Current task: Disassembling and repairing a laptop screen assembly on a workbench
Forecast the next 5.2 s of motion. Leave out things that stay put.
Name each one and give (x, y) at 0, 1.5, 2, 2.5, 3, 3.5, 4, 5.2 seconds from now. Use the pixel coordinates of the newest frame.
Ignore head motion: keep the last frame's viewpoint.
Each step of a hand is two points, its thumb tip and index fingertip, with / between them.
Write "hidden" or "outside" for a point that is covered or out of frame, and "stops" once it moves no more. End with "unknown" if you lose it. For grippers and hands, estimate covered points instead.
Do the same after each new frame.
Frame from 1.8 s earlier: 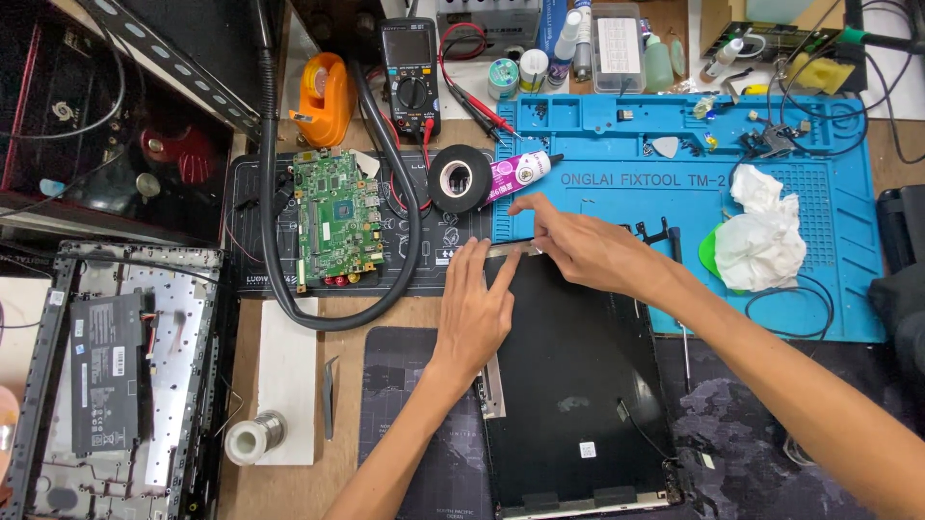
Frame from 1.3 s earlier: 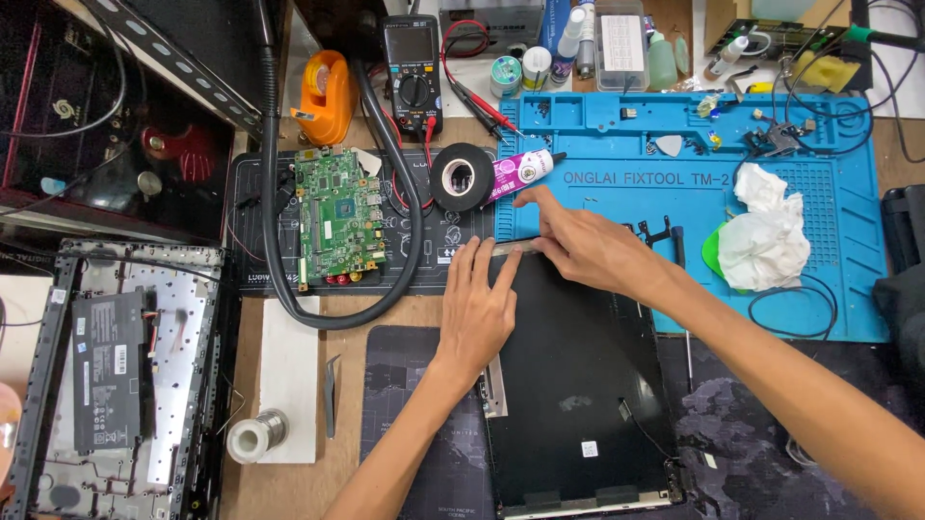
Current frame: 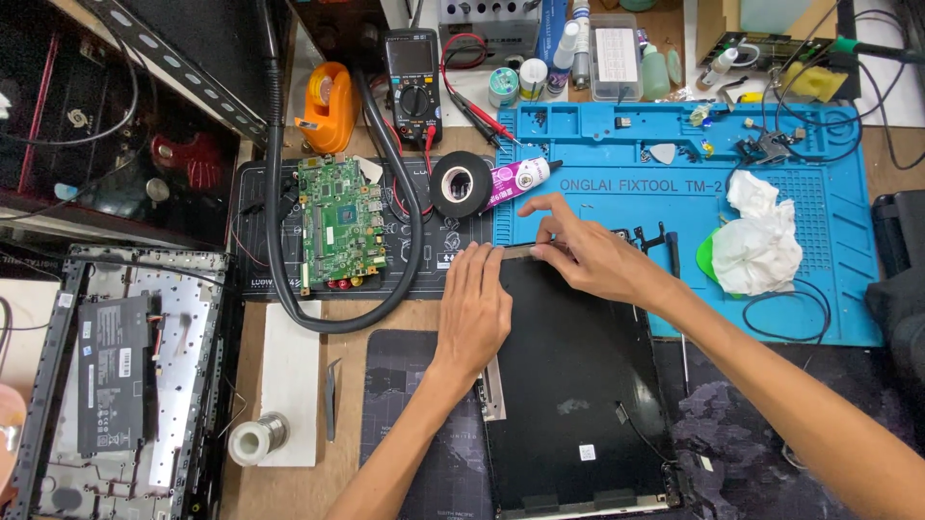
right hand: (539, 249)/(525, 216) (536, 252)/(523, 211) (538, 252)/(523, 210) (547, 251)/(541, 205) (548, 249)/(541, 207) (536, 252)/(539, 226) (565, 273)/(548, 259) (530, 276)/(517, 264)

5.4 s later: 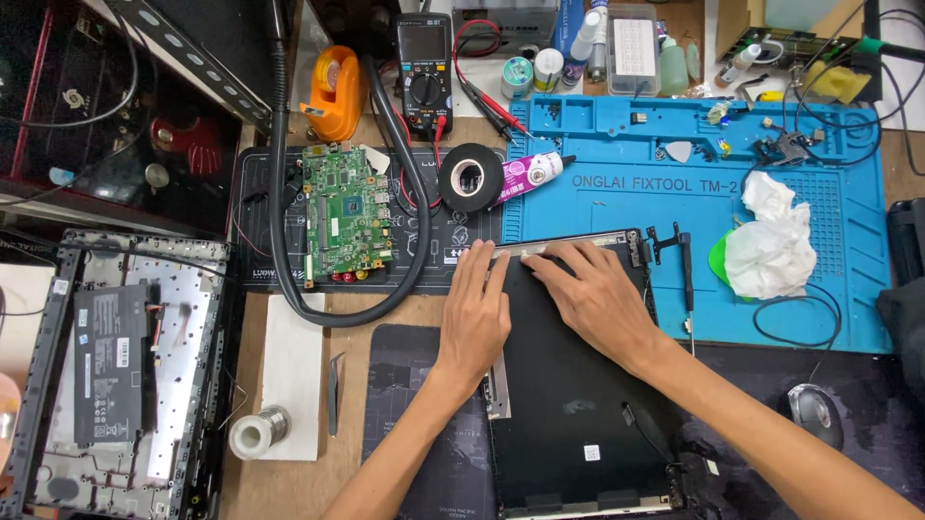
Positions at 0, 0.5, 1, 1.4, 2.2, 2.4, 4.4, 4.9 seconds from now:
left hand: (498, 288)/(506, 256) (496, 285)/(505, 255) (496, 281)/(526, 254) (506, 280)/(541, 251) (573, 277)/(580, 249) (580, 276)/(580, 251) (594, 294)/(626, 269) (586, 267)/(629, 254)
right hand: (542, 275)/(530, 264) (553, 273)/(534, 260) (581, 270)/(567, 261) (571, 296)/(564, 273) (614, 317)/(605, 294) (617, 318)/(605, 296) unknown

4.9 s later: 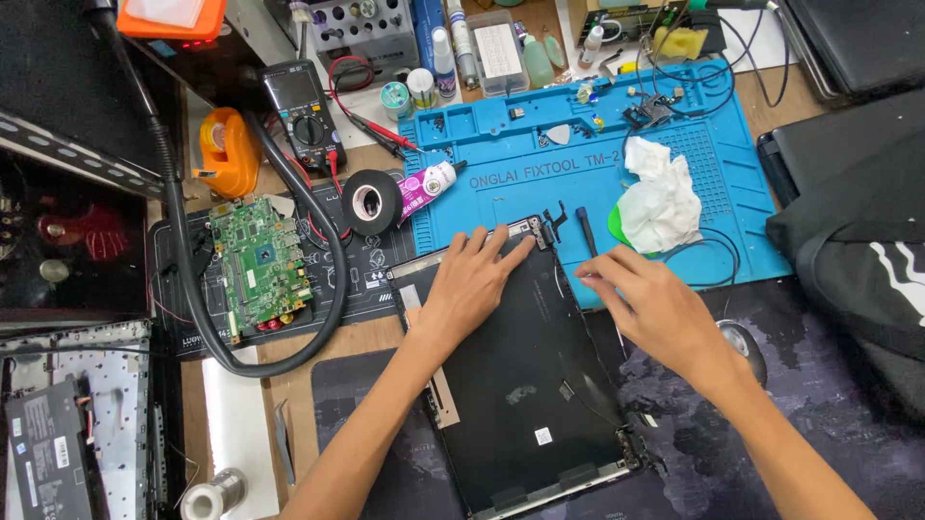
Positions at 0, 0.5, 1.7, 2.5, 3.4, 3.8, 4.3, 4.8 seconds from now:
right hand: (589, 284)/(585, 280) (579, 278)/(573, 275) (566, 281)/(552, 265) (566, 288)/(555, 269) (554, 269)/(566, 271) (558, 263)/(562, 263) (562, 258)/(558, 255) (569, 261)/(564, 260)

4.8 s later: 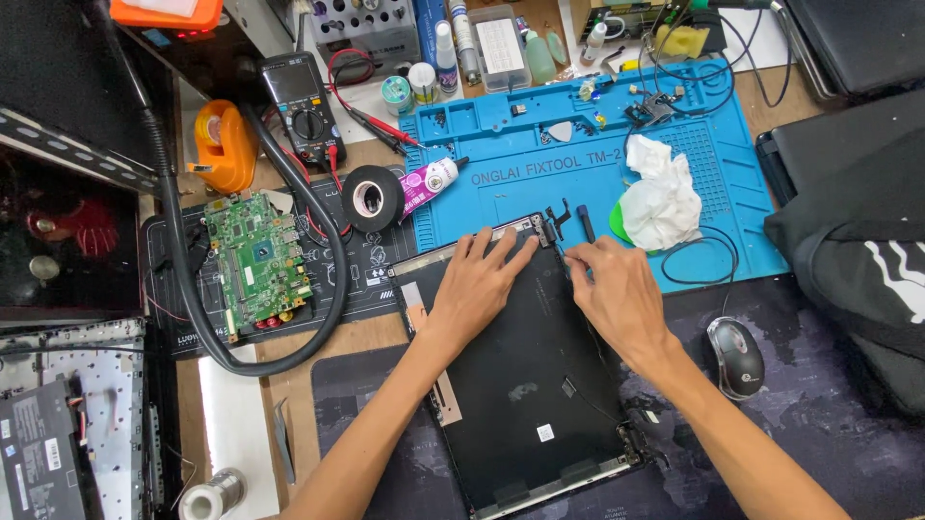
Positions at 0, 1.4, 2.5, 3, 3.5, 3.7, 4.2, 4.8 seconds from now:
black laptop screen lid assembly: (510, 363) (510, 363) (510, 363) (510, 363) (510, 363) (512, 362) (481, 383) (458, 340)
left hand: (505, 259)/(535, 241) (514, 272)/(548, 251) (516, 278)/(537, 250) (512, 273)/(537, 244) (500, 254)/(512, 232) (512, 243)/(509, 215) (454, 256)/(442, 254) (316, 332)/(319, 340)
right hand: (571, 258)/(566, 257) (567, 256)/(560, 247) (558, 246)/(560, 246) (564, 243)/(562, 243) (609, 268)/(594, 265) (621, 287)/(602, 281) (640, 270)/(604, 276) (594, 287)/(597, 245)

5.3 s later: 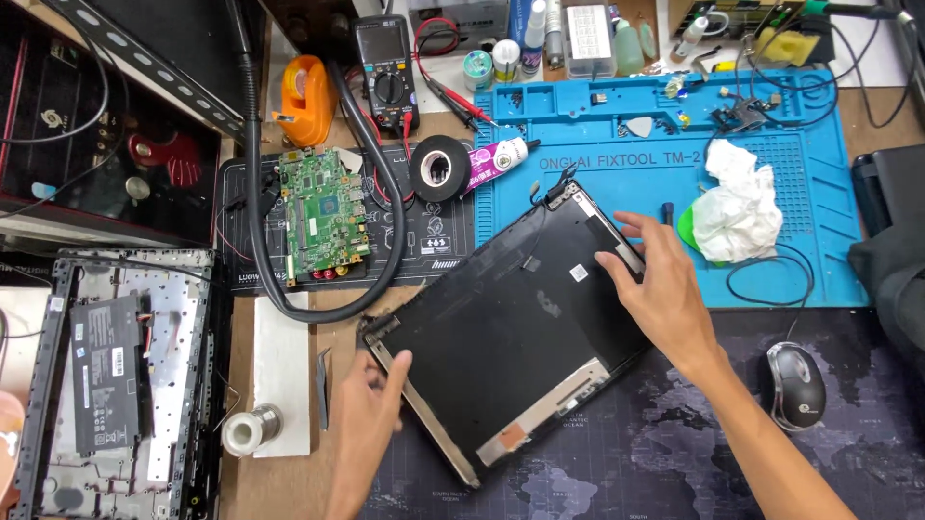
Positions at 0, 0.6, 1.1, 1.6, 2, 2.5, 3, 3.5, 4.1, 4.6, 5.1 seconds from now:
black laptop screen lid assembly: (506, 329) (524, 343) stops
left hand: (405, 354)/(381, 387) (459, 363)/(426, 403) (522, 221)/(516, 210) (523, 217)/(523, 218) (523, 216)/(525, 217) (522, 222)/(525, 218) (520, 221)/(521, 216) (525, 218)/(522, 211) (522, 219)/(526, 209) (518, 234)/(514, 218) (530, 226)/(522, 223)
right hand: (602, 257)/(615, 217) (571, 256)/(571, 232) (531, 272)/(528, 252) (538, 262)/(539, 237) (530, 261)/(536, 234) (526, 259)/(533, 230) (538, 251)/(542, 226) (535, 251)/(535, 231) (532, 254)/(532, 227) (538, 255)/(529, 229) (549, 252)/(540, 231)

